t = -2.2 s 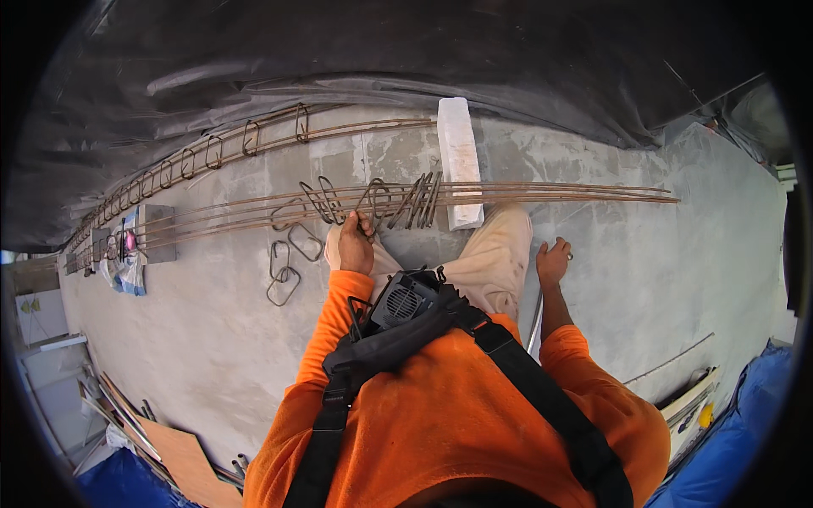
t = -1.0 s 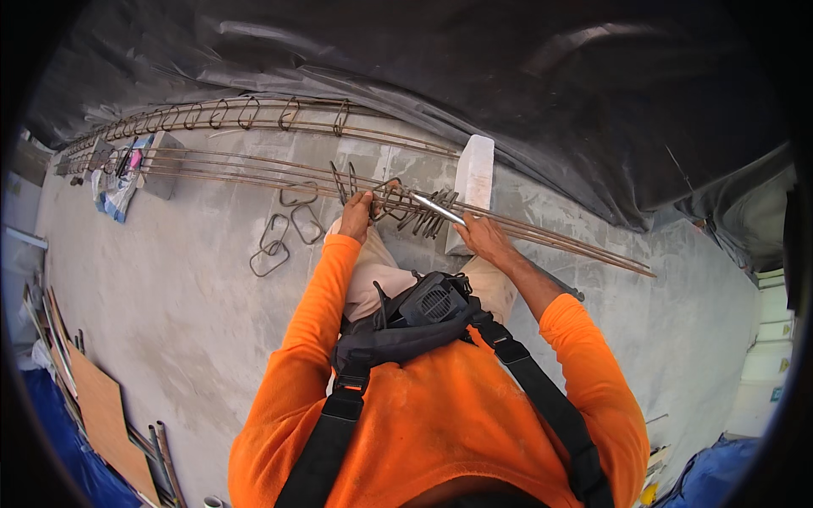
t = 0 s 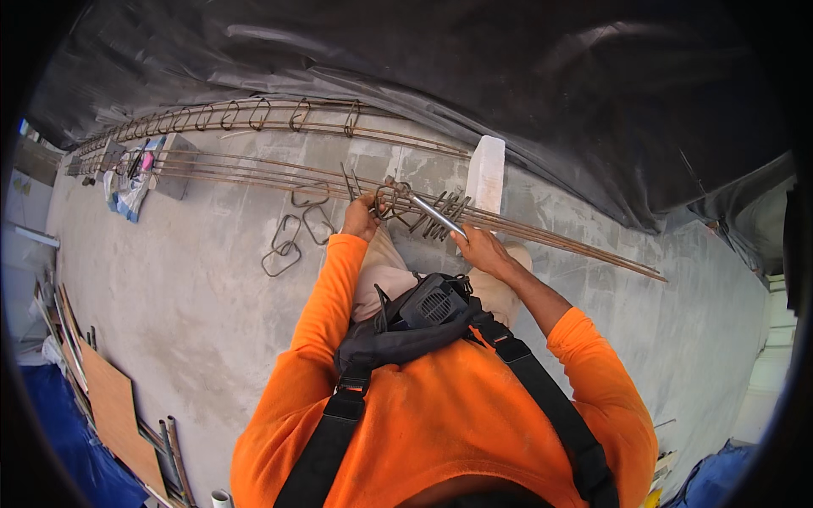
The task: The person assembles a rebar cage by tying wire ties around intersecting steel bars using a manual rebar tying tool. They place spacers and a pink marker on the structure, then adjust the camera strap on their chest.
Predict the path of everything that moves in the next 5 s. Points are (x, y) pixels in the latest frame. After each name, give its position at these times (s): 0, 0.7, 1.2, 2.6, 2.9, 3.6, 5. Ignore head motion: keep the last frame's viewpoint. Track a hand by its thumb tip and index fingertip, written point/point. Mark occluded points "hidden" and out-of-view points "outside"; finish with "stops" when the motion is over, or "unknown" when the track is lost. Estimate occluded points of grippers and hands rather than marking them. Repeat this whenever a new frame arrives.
steel rebar bending tool: (470, 237) (517, 232) (550, 301) (520, 361) stops
bundle of long steel rods: (330, 182) (330, 182) (330, 182) (330, 182) (415, 180) (431, 191) (435, 176)
rectangular steel stirrup: (391, 201) (405, 203) (414, 205) (394, 204) stops
left hand: (370, 194)/(381, 193) (392, 204)/(397, 203) (412, 184)/(418, 187) (406, 240)/(400, 239) (408, 227)/(403, 226) (446, 220)/(437, 213) (429, 234)/(423, 231)
right hand: (453, 238)/(465, 243) (516, 234)/(518, 249) (553, 293)/(546, 312) (543, 310)/(543, 310) (547, 236)/(538, 239) (543, 257)/(537, 259) (531, 221)/(534, 224)

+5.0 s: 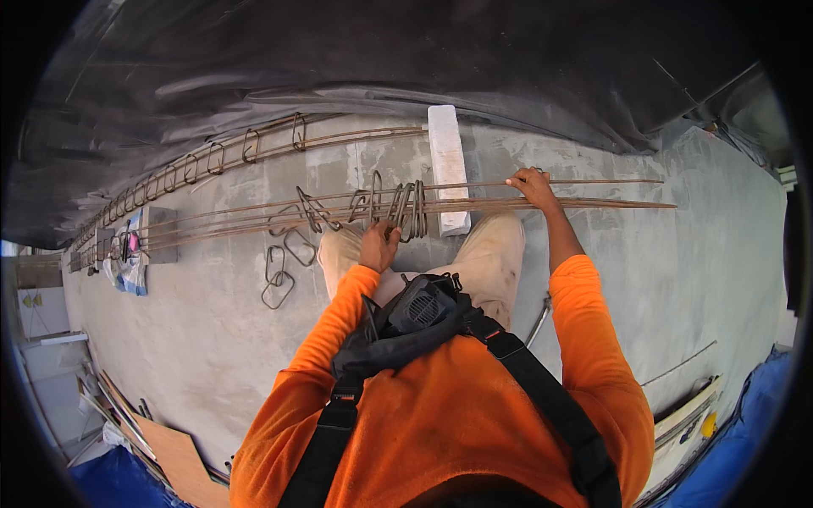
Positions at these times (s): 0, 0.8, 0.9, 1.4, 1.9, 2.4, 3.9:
bundle of long steel rods: (343, 208) (344, 209) (342, 209) (341, 207) (339, 209) (325, 203) (339, 204)
rectangular steel stirrup: (360, 206) (360, 206) (360, 206) (360, 206) (353, 202) (354, 185) (354, 185)
left hand: (400, 231)/(394, 229) (490, 237)/(496, 218) (489, 236)/(492, 217) (424, 173)/(418, 161) (339, 206)/(333, 207) (366, 233)/(361, 234) (409, 230)/(398, 230)

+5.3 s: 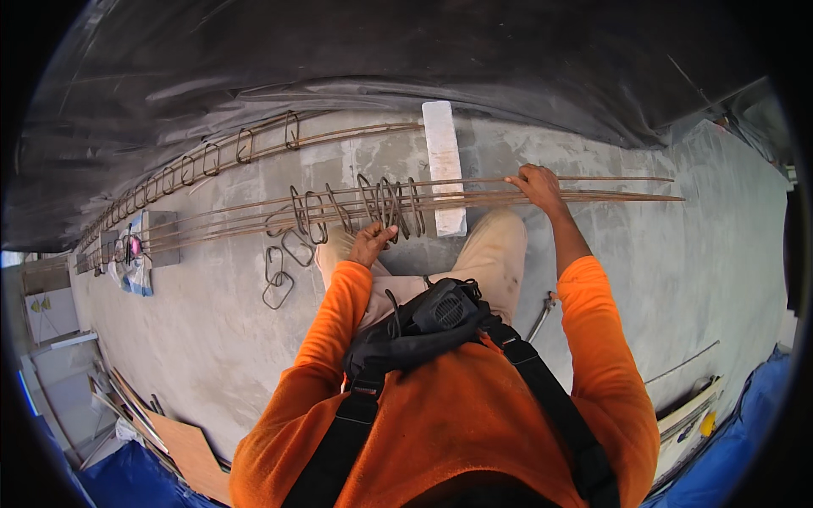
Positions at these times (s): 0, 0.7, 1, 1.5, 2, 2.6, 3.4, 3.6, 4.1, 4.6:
bunch of steel stirrups: (393, 207) (389, 207) (391, 201) (390, 189) (389, 189) (389, 199) (393, 203) (391, 198) (390, 213) (395, 212)
left hand: (395, 229)/(387, 238) (384, 228)/(382, 241) (388, 223)/(386, 237) (386, 216)/(392, 223) (388, 212)/(392, 222) (390, 213)/(383, 209) (381, 232)/(376, 233) (371, 233)/(369, 225) (377, 217)/(374, 214) (392, 196)/(381, 198)
right hand: (508, 180)/(526, 185) (512, 200)/(527, 193) (513, 185)/(527, 182) (510, 166)/(525, 157) (523, 174)/(519, 181) (524, 190)/(521, 195) (526, 189)/(522, 194) (524, 190)/(520, 196) (526, 218)/(522, 223) (521, 221)/(524, 230)

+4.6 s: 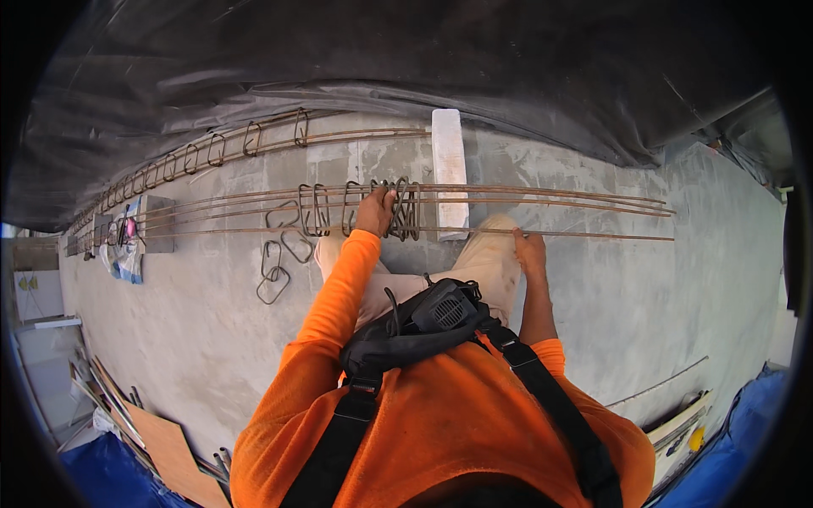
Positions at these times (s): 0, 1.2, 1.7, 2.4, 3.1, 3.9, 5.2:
bundle of long steel rods: (343, 203) (334, 202) (333, 199) (249, 185) stops
rectangular steel stirrup: (306, 210) (306, 210) (306, 210) (306, 210) (271, 206) (200, 217) (200, 217)
rectangular steel stirrup: (321, 210) (321, 210) (321, 210) (321, 210) (289, 203) (214, 216) (214, 216)
left hand: (398, 194)/(386, 196) (370, 204)/(364, 201) (398, 211)/(395, 207) (368, 219)/(355, 200) (279, 211)/(265, 210) (339, 341)/(332, 335) (341, 412)/(340, 410)
right hand: (519, 227)/(521, 236) (401, 209)/(407, 207) (414, 200)/(420, 202) (439, 226)/(443, 213) (548, 218)/(536, 222) (531, 320)/(546, 321) (415, 234)/(415, 196)

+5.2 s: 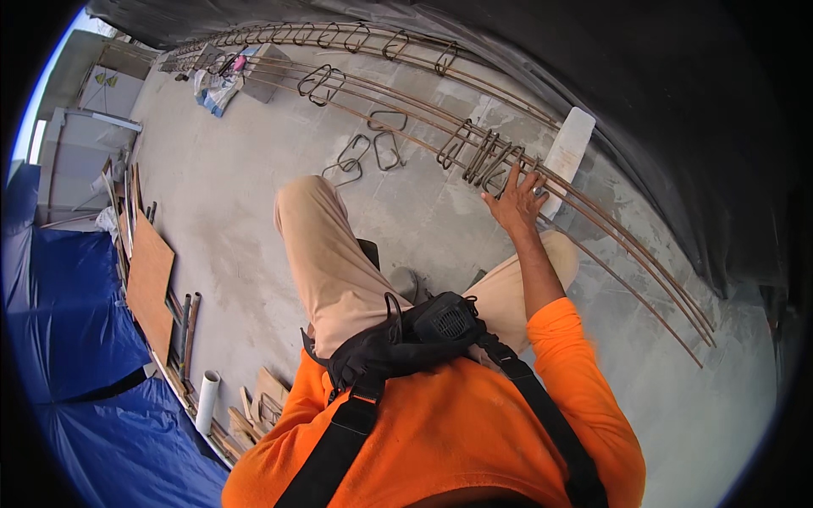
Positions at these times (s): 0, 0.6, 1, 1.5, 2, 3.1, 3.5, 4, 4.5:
left hand: (327, 320)/(327, 318) (358, 275)/(393, 275) (264, 260)/(297, 251) (216, 239)/(242, 230) (204, 236)/(224, 236) (205, 125)/(226, 131) (229, 102)/(243, 107) (257, 94)/(254, 84) (251, 81)/(254, 74)
right hand: (498, 196)/(517, 164) (515, 201)/(526, 162) (520, 180)/(540, 159) (476, 165)/(507, 138) (408, 112)/(428, 94) (306, 96)/(308, 68) (312, 97)/(314, 63) (312, 101)/(329, 67) (308, 100)/(319, 70)

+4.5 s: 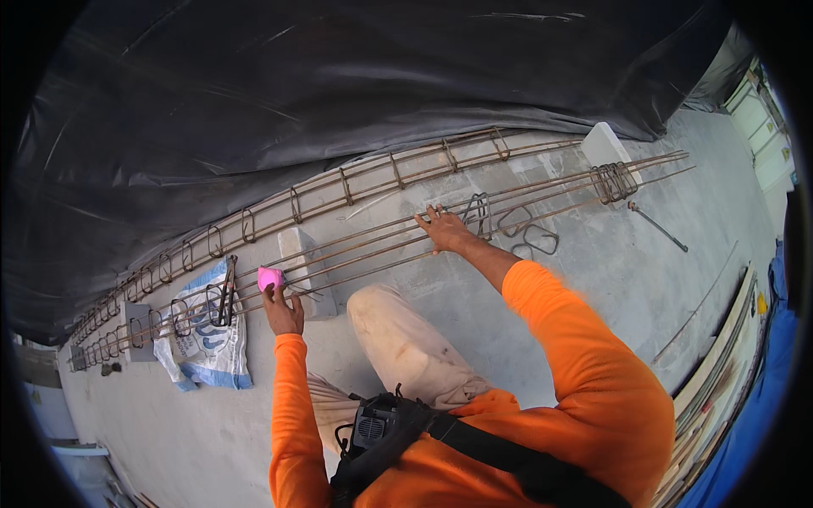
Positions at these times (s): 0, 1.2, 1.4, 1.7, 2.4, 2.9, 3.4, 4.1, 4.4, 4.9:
pink tape measure: (269, 279) (271, 277) (271, 277) (275, 278) (278, 279) (228, 295) (199, 310) (190, 318) stops
bundle of long steel rods: (318, 260) (318, 260) (318, 260) (318, 260) (318, 260) (318, 260) (318, 260) (318, 260) (318, 260) (273, 283)
rectangular steel stirrup: (474, 213) (481, 215) (478, 211) (482, 217) (394, 242) (316, 269) (326, 264) (308, 263) (315, 275) (317, 272)
left hand: (301, 294)/(290, 285) (300, 281)/(291, 263) (298, 284)/(289, 266) (303, 289)/(296, 269) (299, 293)/(293, 271) (252, 301)/(243, 282) (220, 310)/(204, 297) (233, 305)/(245, 299) (290, 315)/(302, 326) (328, 270)/(325, 278)
right hand: (438, 254)/(419, 215) (493, 225)/(502, 229) (480, 227)/(491, 226) (487, 230)/(494, 220) (412, 255)/(414, 245) (331, 279)/(337, 266) (339, 273)/(341, 258) (321, 280)/(324, 264) (335, 282)/(342, 271) (427, 255)/(395, 233)

